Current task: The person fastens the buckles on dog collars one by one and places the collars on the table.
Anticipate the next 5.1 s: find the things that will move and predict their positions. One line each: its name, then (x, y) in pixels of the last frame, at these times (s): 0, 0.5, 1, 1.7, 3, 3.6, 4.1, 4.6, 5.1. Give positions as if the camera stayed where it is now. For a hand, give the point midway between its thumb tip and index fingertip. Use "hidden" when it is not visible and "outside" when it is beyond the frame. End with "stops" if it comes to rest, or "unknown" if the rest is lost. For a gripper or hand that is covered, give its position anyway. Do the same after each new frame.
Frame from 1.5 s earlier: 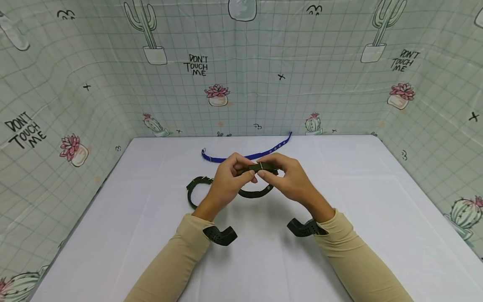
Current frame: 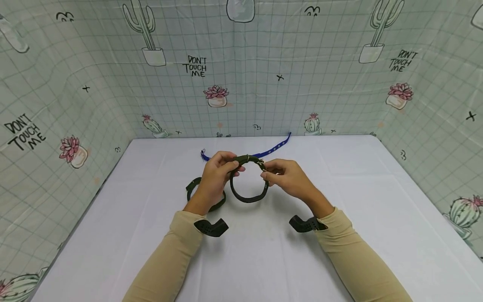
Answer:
dark green dog collar: (248, 179) (251, 184) (251, 187) (252, 194) (252, 202) stops
left hand: (240, 160) (242, 168) (240, 172) (241, 180) (243, 182) (235, 168) (225, 160) (222, 155) (220, 160)
right hand: (262, 172) (262, 172) (262, 178) (263, 186) (266, 191) (271, 166) (277, 151) (275, 147) (273, 151)

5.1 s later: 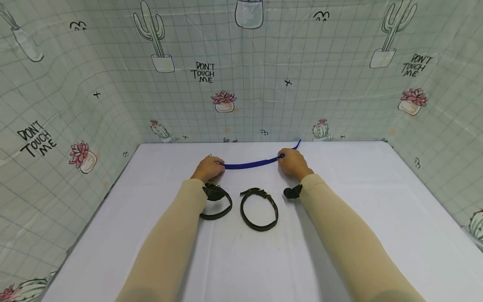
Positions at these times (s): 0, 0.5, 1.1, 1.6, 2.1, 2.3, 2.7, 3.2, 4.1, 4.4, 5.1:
blue dog collar: (256, 164) (256, 162) (260, 166) (263, 179) (264, 183) (266, 185) (271, 188) (275, 196) (274, 200) (275, 201) (271, 207)
left hand: (226, 166) (227, 164) (228, 154) (228, 156) (216, 153) (220, 158) (230, 162) (236, 165) (237, 164) (239, 161) (237, 159)
right hand: (280, 156) (283, 157) (285, 163) (288, 166) (293, 166) (298, 166) (306, 163) (305, 162) (303, 162) (298, 160) (294, 159)

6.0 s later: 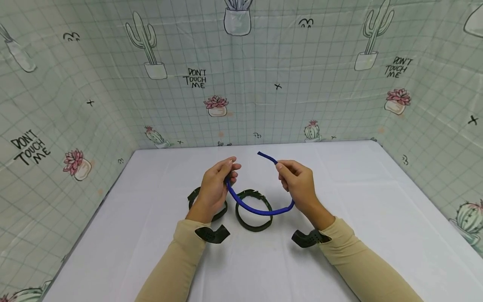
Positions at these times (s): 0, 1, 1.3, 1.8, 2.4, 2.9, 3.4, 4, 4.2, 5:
blue dog collar: (263, 212) (260, 200) (261, 197) stops
left hand: (236, 160) (246, 164) (246, 165) (250, 168) (253, 170) (257, 174) (251, 166) (248, 163) (251, 165) (264, 178)

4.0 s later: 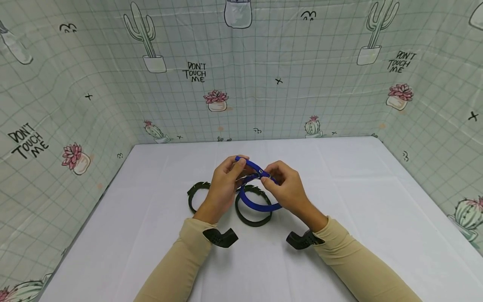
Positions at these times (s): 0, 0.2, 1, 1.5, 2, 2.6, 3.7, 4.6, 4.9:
left hand: (248, 159) (251, 161) (264, 174) (268, 176) (266, 172) (265, 172) (263, 167) stops
right hand: (266, 177) (267, 177) (268, 171) (273, 160) (276, 157) (274, 158) (277, 156) (271, 166) (269, 169)

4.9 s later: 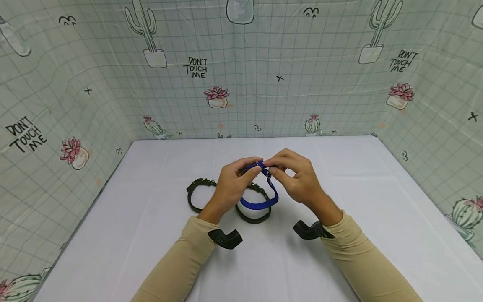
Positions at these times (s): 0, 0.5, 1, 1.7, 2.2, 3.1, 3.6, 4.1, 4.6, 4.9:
blue dog collar: (259, 185) (259, 184) (263, 182) (272, 185) (272, 184) (271, 183) (270, 183) stops
left hand: (263, 164) (259, 164) (261, 166) (257, 163) (252, 159) (249, 157) (265, 167) stops

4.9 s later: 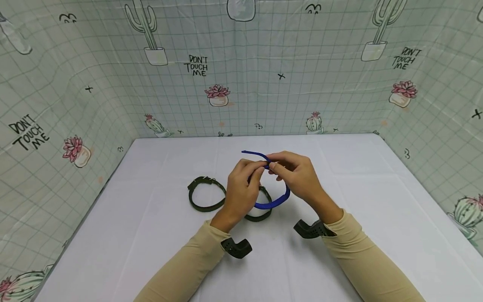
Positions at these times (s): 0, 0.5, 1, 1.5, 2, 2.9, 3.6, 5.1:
left hand: (267, 166) (265, 166) (261, 167) (259, 159) (261, 166) (268, 169) stops

